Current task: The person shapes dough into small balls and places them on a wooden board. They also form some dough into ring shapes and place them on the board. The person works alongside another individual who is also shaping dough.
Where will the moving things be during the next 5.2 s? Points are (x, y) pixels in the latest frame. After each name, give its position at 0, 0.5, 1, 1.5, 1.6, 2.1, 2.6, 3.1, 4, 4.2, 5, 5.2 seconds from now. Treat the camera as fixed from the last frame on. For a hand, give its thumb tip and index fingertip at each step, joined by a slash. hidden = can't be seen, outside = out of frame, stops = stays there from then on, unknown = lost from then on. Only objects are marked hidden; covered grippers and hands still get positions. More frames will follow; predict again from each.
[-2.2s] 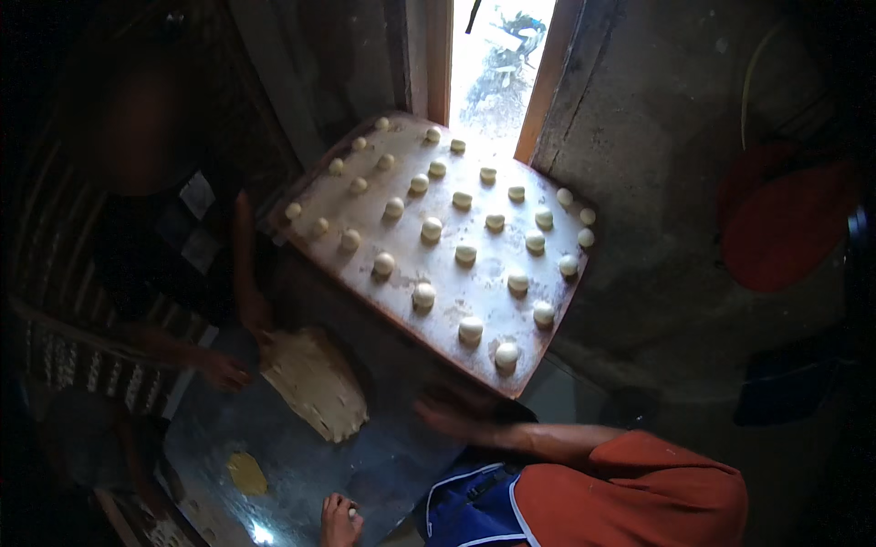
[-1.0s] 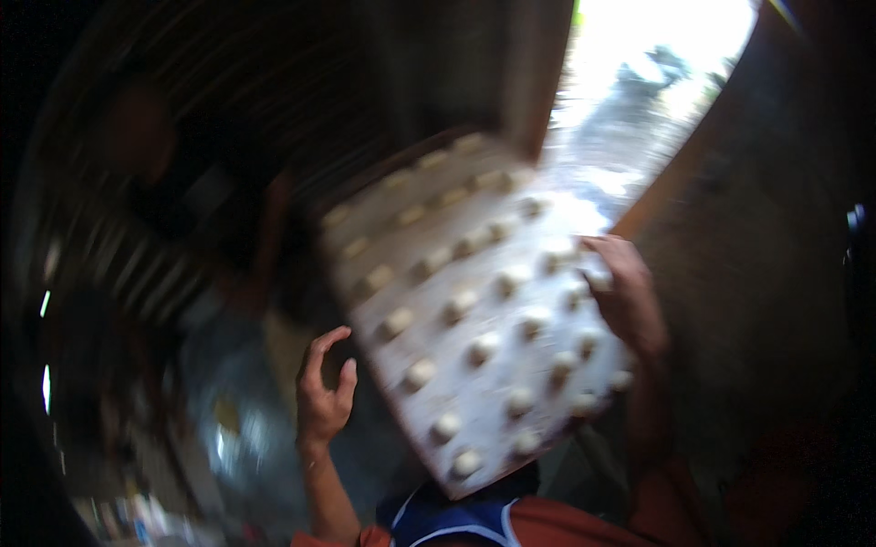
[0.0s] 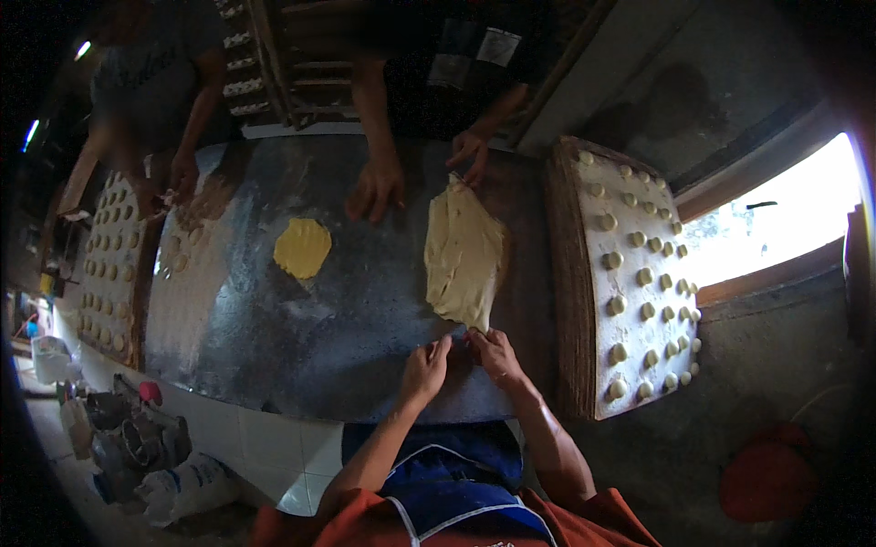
small dough ball: hidden hidden hidden (476, 409) (495, 412) hidden hidden hidden hidden (374, 380) (347, 380) (400, 385)
small dough ball: hidden hidden (487, 384) (394, 336) hidden hidden hidden hidden hidden hidden hidden hidden
left hand: (454, 337)/(449, 338) (467, 299)/(486, 309) (453, 307)/(460, 321) (484, 414)/(473, 423) (508, 421)/(501, 414) (450, 356)/(468, 330) (385, 330)/(367, 320) (405, 352)/(398, 347) (387, 332)/(379, 327) (381, 366)/(376, 364) (350, 386)/(361, 375) (415, 392)/(433, 380)
right hand: (471, 331)/(465, 342) (483, 312)/(473, 330) (494, 404)/(476, 404) (387, 346)/(381, 335) (412, 338)/(405, 330) (465, 344)/(470, 336) (470, 356)/(487, 344) (457, 358)/(463, 355) (486, 346)/(490, 347) (470, 369)/(476, 360) (480, 367)/(485, 358) (484, 409)/(484, 399)

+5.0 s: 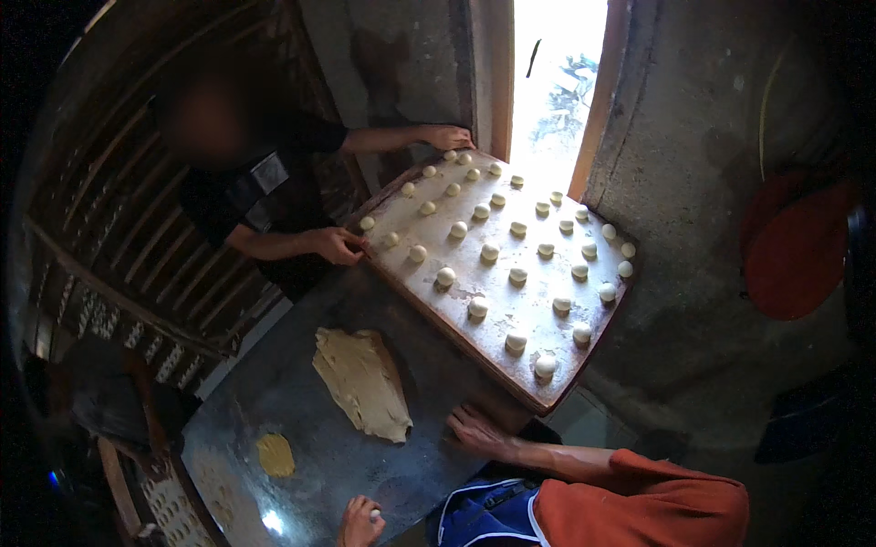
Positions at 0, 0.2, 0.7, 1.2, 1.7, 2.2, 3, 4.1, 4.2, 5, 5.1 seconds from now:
small dough ball: (375, 514) (393, 498) (480, 405) (523, 324) (512, 334) stops
small dough ball: hidden hidden (557, 430) (608, 353) (544, 370) stops
small dough ball: hidden hidden hidden hidden hidden hidden (451, 471) hidden hidden (392, 486) (391, 486)
small dough ball: hidden hidden hidden hidden hidden hidden (379, 476) hidden hidden (411, 474) (414, 473)
left hand: (381, 516)/(381, 505) (405, 496)/(405, 481) (483, 420)/(486, 397) (517, 347)/(520, 302) (412, 441)/(393, 433) (398, 461)/(416, 464) (452, 481)/(451, 475) (386, 477)/(370, 478) (389, 472)/(375, 474) (391, 486)/(388, 477) (397, 488)/(393, 479)
right hand: (453, 433)/(452, 424) (480, 461)/(474, 453) (563, 437)/(551, 409) (602, 373)/(644, 310) (522, 466)/(513, 438) (414, 440)/(417, 443) (379, 489)/(364, 481) (451, 424)/(446, 408) (452, 420)/(446, 405) (397, 483)/(397, 473) (405, 483)/(408, 476)

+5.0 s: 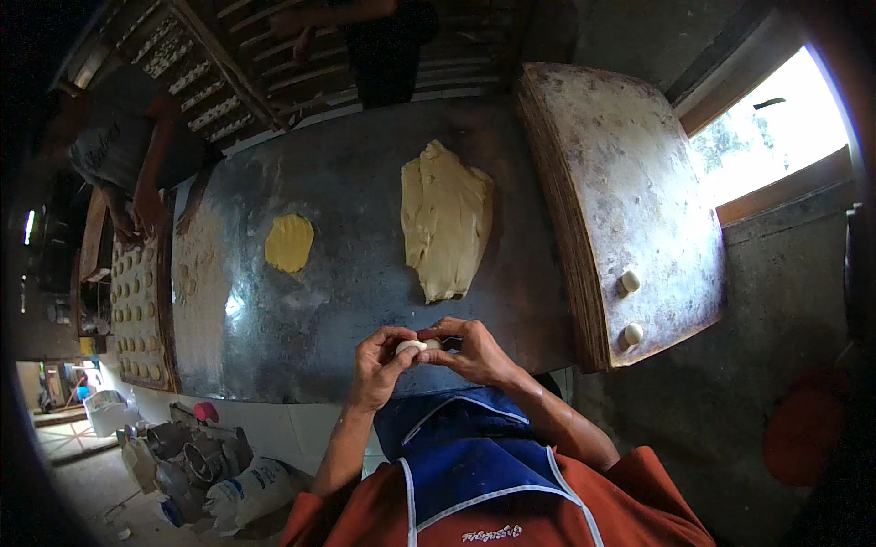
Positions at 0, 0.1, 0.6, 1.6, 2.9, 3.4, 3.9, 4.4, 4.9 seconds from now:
small dough ball: (409, 349) (411, 349) hidden hidden (665, 283) stops
small dough ball: (431, 345) (432, 346) hidden hidden (671, 327) stops
left hand: (411, 350)/(412, 337) (418, 356)/(419, 343) (390, 309)/(375, 307) (366, 336)/(360, 335) (427, 323)/(424, 316) (462, 309)/(475, 321) (483, 283)/(484, 299) (463, 360)/(457, 363) (374, 311)/(356, 297)
right hand: (423, 350)/(423, 337) (429, 355)/(431, 347) (495, 311)/(506, 299) (498, 308)/(504, 297) (482, 310)/(491, 286) (479, 303)/(473, 311) (475, 357)/(483, 364) (389, 321)/(387, 314) (497, 308)/(510, 286)

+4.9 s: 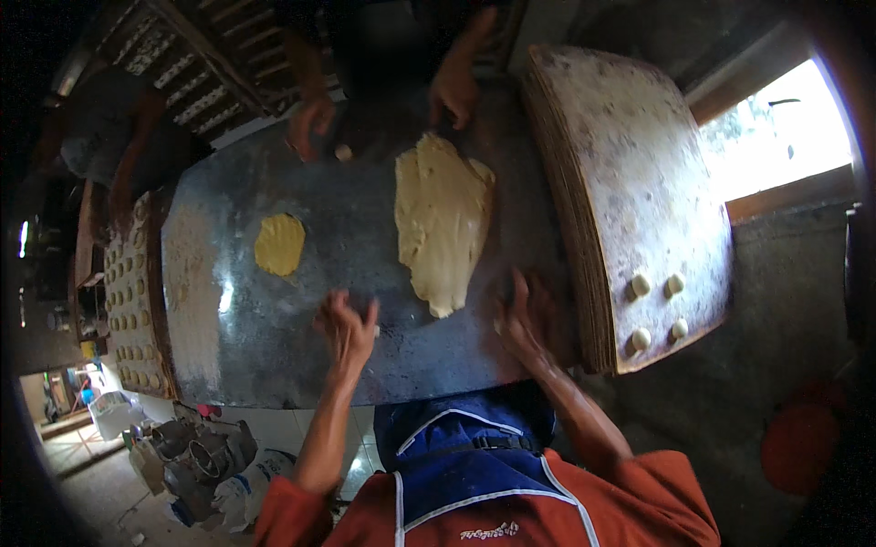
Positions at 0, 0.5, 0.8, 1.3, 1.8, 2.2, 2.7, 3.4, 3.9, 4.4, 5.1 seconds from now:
small dough ball: (375, 330) hidden hidden hidden (400, 333) (717, 284) (697, 286) stops
small dough ball: hidden hidden hidden hidden hidden (737, 352) (700, 319) stops
small dough ball: hidden hidden hidden hidden hidden hidden hidden hidden hidden (365, 370) (401, 349)
small dough ball: hidden hidden hidden hidden hidden hidden hidden hidden (399, 297) (515, 354) (502, 349)
left hand: (370, 312)/(351, 300) (406, 315)/(391, 312) (400, 302)/(383, 300) (378, 335)/(374, 335) (403, 347)/(421, 326) (699, 289)/(736, 264) (480, 333)/(470, 309) (425, 299)/(440, 311) (440, 323)/(443, 318) (370, 365)/(362, 351) (403, 339)/(391, 336)
right hand: (499, 306)/(511, 283) (474, 318)/(481, 300) (486, 300)/(492, 280) (505, 324)/(509, 312) (503, 339)/(507, 326) (724, 353)/(758, 349) (670, 374)/(705, 356) (444, 306)/(444, 317) (387, 326)/(378, 274) (513, 342)/(521, 318) (492, 318)/(492, 301)

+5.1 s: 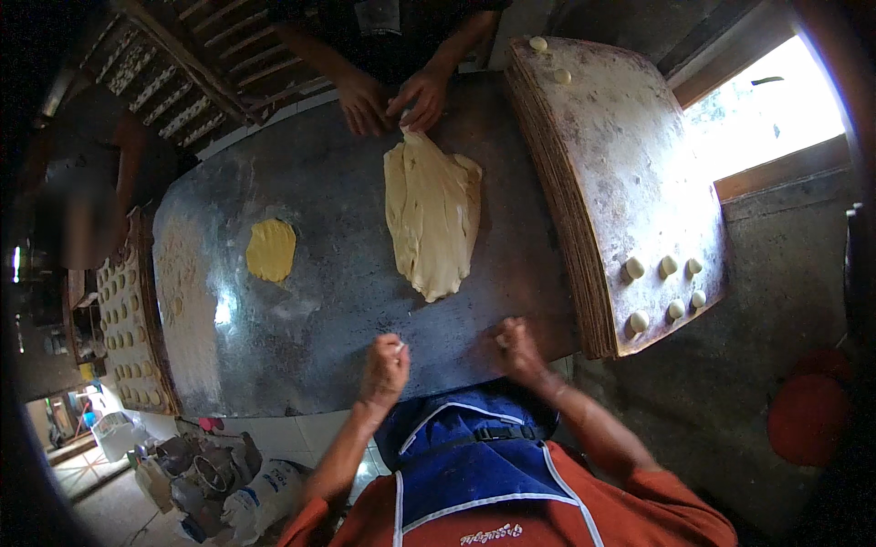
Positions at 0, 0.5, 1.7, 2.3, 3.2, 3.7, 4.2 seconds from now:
small dough ball: (400, 347) hidden (713, 252) stops
small dough ball: (501, 341) hidden (750, 292) (716, 286) stops
left hand: (402, 337)/(389, 336) (378, 309)/(369, 308) (706, 253)/(740, 218) (418, 371)/(415, 362) (432, 293)/(458, 309) (447, 309)/(453, 313) (395, 380)/(389, 370)
right hand: (488, 310)/(488, 293) (477, 307)/(488, 286) (743, 297)/(776, 301) (470, 293)/(467, 262) (452, 321)/(453, 330) (414, 353)/(409, 343) (469, 359)/(464, 346)

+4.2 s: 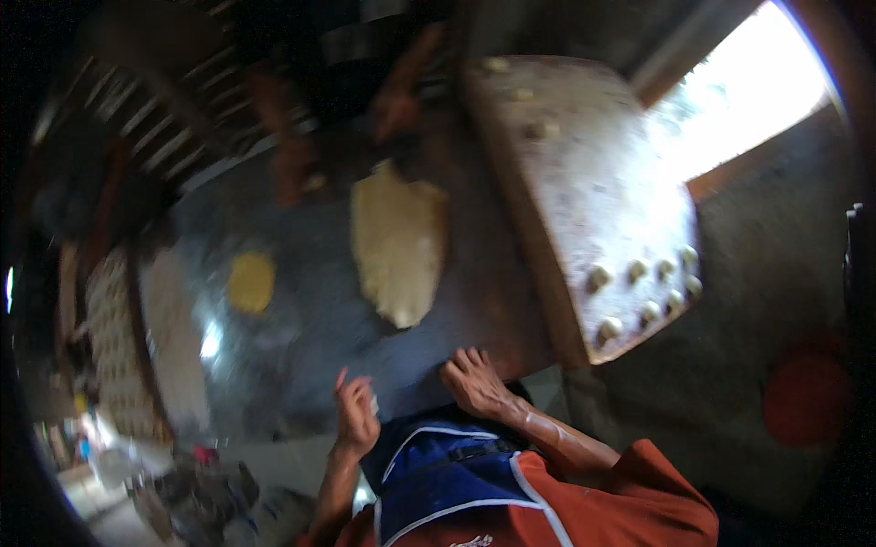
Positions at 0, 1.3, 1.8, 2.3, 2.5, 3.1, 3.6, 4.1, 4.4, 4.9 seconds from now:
large slab of pale dough: (398, 246) (398, 246) (398, 246) (398, 246) (398, 246) (398, 246) (393, 240) (388, 236) (396, 228) (398, 242)
small dough ball: (374, 403) hidden (332, 376) (690, 233) (709, 243) (702, 250) stops
small dough ball: hidden hidden hidden (592, 336) (746, 283) (708, 278) stops
left hand: (374, 401)/(368, 392) (344, 340)/(336, 337) (337, 378)/(337, 365) (671, 244)/(710, 214) (707, 249)/(732, 217) (437, 373)/(436, 364) (428, 308)/(446, 315) (425, 275)/(448, 284) (432, 314)/(435, 320) (367, 401)/(358, 393)
right hand: (447, 378)/(442, 365) (463, 319)/(467, 307) (466, 344)/(469, 330) (609, 350)/(631, 324) (735, 285)/(773, 290) (491, 351)/(491, 329) (443, 326)/(449, 315) (441, 341)/(448, 344) (373, 288)/(376, 303) (477, 379)/(480, 366)

